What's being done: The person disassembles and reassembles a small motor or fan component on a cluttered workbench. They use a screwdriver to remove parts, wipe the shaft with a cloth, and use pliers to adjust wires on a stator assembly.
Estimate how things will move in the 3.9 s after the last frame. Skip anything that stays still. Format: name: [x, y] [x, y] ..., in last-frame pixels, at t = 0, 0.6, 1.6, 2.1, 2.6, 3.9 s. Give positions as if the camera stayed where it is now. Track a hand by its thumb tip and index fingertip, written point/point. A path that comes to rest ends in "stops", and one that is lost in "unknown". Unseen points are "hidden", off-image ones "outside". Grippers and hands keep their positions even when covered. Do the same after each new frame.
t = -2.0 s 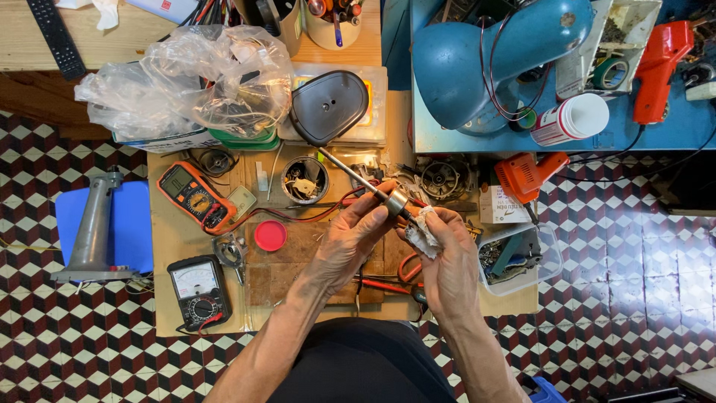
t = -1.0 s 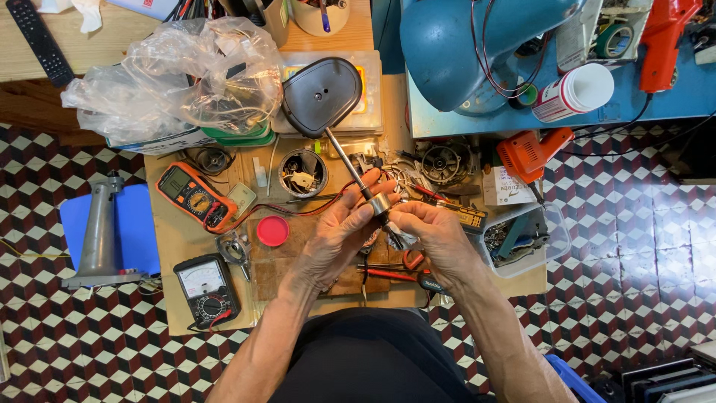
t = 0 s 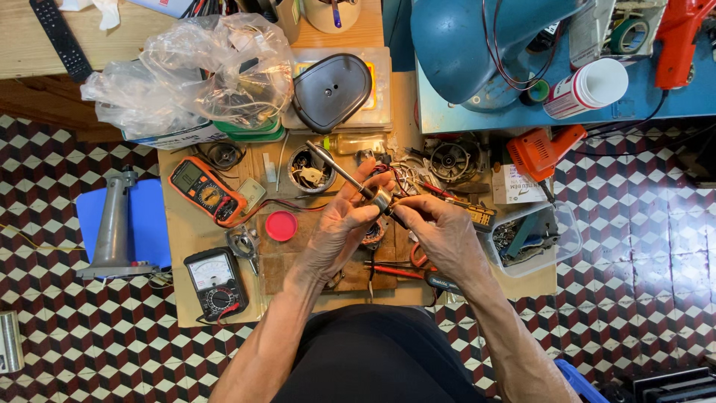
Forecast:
left hand: [373, 210]/[372, 163] [379, 212]/[380, 164] [364, 195]/[370, 176] [379, 203]/[381, 186] [379, 202]/[374, 186] [387, 204]/[377, 191]
right hand: [400, 210]/[396, 204] [400, 208]/[397, 209] [403, 224]/[413, 193] [398, 220]/[402, 206] [400, 221]/[408, 197] [399, 223]/[400, 207]

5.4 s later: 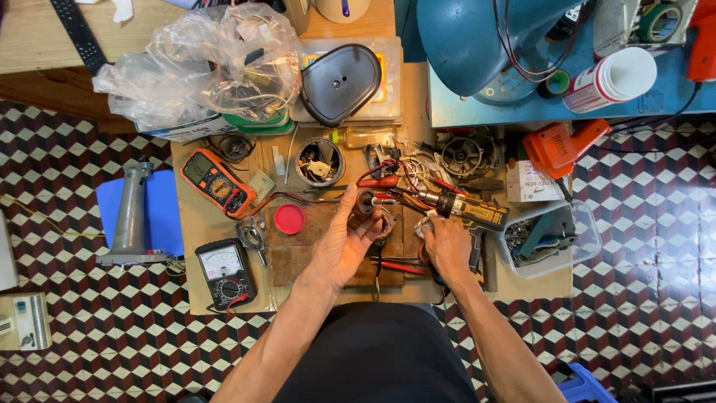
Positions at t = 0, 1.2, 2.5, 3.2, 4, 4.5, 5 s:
motor rotor with steel shaft: [366, 203] [315, 226] [293, 233] [376, 242] [373, 228] [347, 231] [281, 266]
crumpled stained wiping tissue: [424, 226] [410, 220] [400, 221] [403, 243] [398, 219] [410, 220] [390, 216]
left hand: [350, 188]/[365, 198] [301, 221]/[312, 223] [297, 230]/[295, 218] [383, 242]/[375, 222] [376, 224]/[370, 204] [343, 224]/[347, 214] [282, 258]/[284, 253]
right hand: [426, 230]/[432, 222] [413, 224]/[411, 210] [404, 217]/[405, 207] [406, 262]/[408, 249] [414, 239]/[412, 228] [411, 226]/[417, 210] [422, 225]/[452, 190]

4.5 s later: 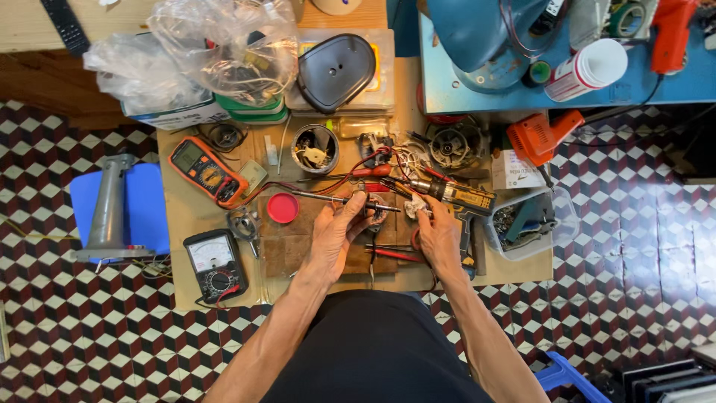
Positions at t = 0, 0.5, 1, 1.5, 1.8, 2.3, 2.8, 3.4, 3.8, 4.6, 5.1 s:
motor rotor with steel shaft: [362, 204] [291, 243] [333, 245] [308, 298] [294, 303] [283, 250] [289, 218] [291, 220] [300, 238] stops
crumpled stained wiping tissue: [414, 206] [393, 202] stops
left hand: [358, 198]/[360, 191] [291, 239]/[292, 235] [334, 242]/[328, 239] [307, 299]/[299, 295] [296, 295]/[287, 294] [283, 243]/[279, 239] [280, 203]/[291, 208] [279, 216]/[287, 223] [338, 244]/[315, 227] [381, 223]/[348, 185] [384, 218]/[364, 175]
right hand: [419, 207]/[424, 193] [431, 203]/[460, 169] [591, 96]/[618, 68] [519, 153]/[516, 135] [449, 220]/[438, 209] [394, 256]/[392, 244] [388, 289]/[390, 277] [428, 262]/[435, 253] [443, 252]/[450, 243] [474, 217]/[494, 212] [448, 220]/[472, 215]

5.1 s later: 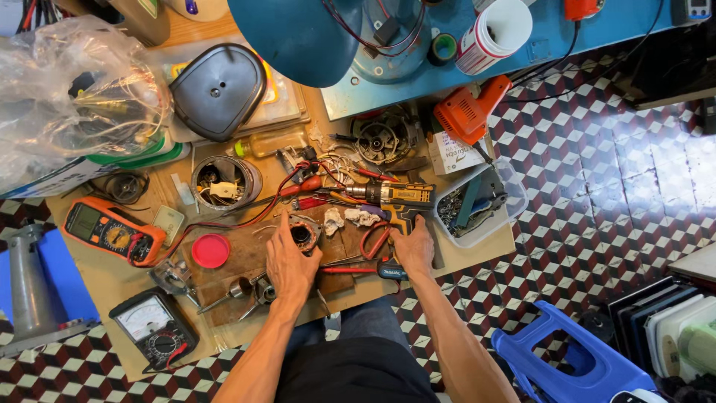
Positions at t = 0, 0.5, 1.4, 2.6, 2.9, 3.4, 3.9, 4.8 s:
crumpled stained wiping tissue: [333, 221] [333, 221] [333, 221] [304, 270] hidden hidden hidden hidden
small crumpled white tissue: [361, 217] [361, 217] [361, 217] [326, 231] [342, 242] [339, 211] [341, 171] [322, 145]
crumpled white rag: hidden [408, 201] [408, 201] [408, 201] [408, 201] [408, 201] [404, 207] [411, 246]
yellow and black cordless drill: [403, 199] [494, 208] [489, 182] [497, 196] stops
motor stator with copper windings: [300, 234] [294, 240] [285, 248] stops
purple-handled screwdriver: [373, 210] [373, 210] [373, 210] [373, 210] [373, 210] [373, 210] [373, 210] [342, 155]
left hand: [318, 250]/[282, 209] [315, 252]/[271, 219] [330, 273]/[331, 263] [296, 264]/[298, 252] [316, 252]/[313, 242] [333, 203]/[329, 196] [343, 174]/[339, 154] [335, 172]/[328, 161]
right hand: [395, 228]/[422, 215] [474, 236]/[488, 232] [489, 222]/[500, 212] [329, 242]/[326, 223] [341, 247]/[341, 243] [387, 242]/[386, 230] [411, 213]/[413, 205] [413, 253]/[416, 246]

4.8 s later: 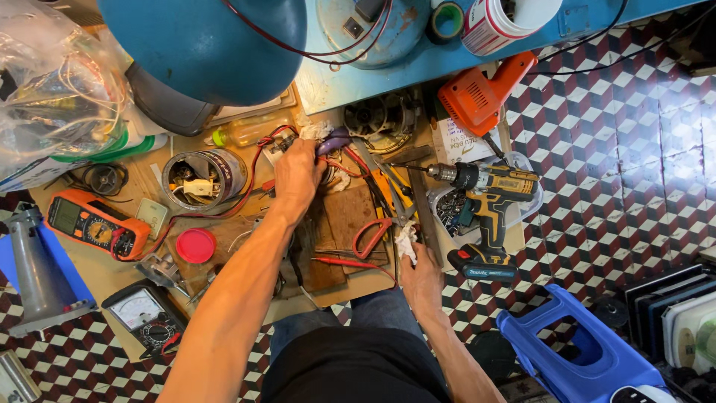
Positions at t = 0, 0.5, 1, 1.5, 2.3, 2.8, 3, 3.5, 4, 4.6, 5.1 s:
crumpled white rag: [406, 241] [409, 249] [412, 256] stops
round metal motor end cap: [261, 285] [261, 285] [261, 285] [261, 285] [254, 299] [266, 265] [276, 214] [306, 174] [301, 158] [294, 155] [293, 165]
thin metal file: hidden hidden hidden [345, 176] [333, 291] [366, 263] [389, 222] [352, 129] [336, 122] [337, 125] [331, 128]
left hand: [322, 163]/[315, 151] [314, 152]/[307, 147] [319, 210]/[299, 177] [311, 309]/[307, 286] [266, 315]/[230, 286] [227, 287]/[252, 251] [225, 215]/[258, 195] [253, 157]/[302, 147] [247, 139]/[300, 131] [238, 144]/[287, 123] [240, 156]/[288, 134]
right hand: [406, 252]/[411, 243] [367, 182]/[367, 177] [366, 174]/[369, 165] [332, 170]/[333, 161] [333, 318]/[337, 303] [364, 303]/[363, 283] [384, 265]/[383, 240] [352, 165]/[348, 153] [335, 144]/[330, 138] [337, 154]/[330, 143] [331, 158]/[328, 146]

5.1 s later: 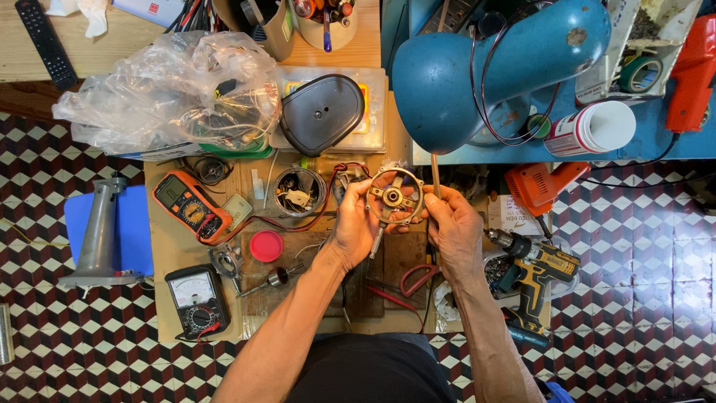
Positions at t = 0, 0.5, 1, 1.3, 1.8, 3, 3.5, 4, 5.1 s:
motor stator with copper windings: [327, 257] [327, 257] [327, 257] [327, 257] [327, 257] [327, 257] [336, 256] [344, 278] [345, 278]
round metal motor end cap: [394, 196] [390, 201] [309, 301] [290, 301] [311, 293] [304, 304] [301, 306] hidden hidden
thin metal file: [435, 177] [431, 179] [423, 216] [407, 247] [397, 277] [385, 280] [389, 253] [393, 267] hidden
left hand: [365, 180]/[401, 174] [361, 186]/[396, 179] [285, 296]/[305, 280] [270, 295]/[289, 291] [298, 288]/[304, 280] [302, 307]/[286, 283] [349, 273]/[319, 246] [348, 304]/[339, 268] [338, 306]/[338, 275]
right hand: [431, 197]/[426, 189] [426, 200]/[419, 191] [420, 237]/[418, 229] [404, 269]/[404, 261] [393, 297]/[392, 289] [384, 299]/[385, 291] [394, 269]/[401, 255] [363, 274]/[349, 253] [357, 302]/[374, 258]

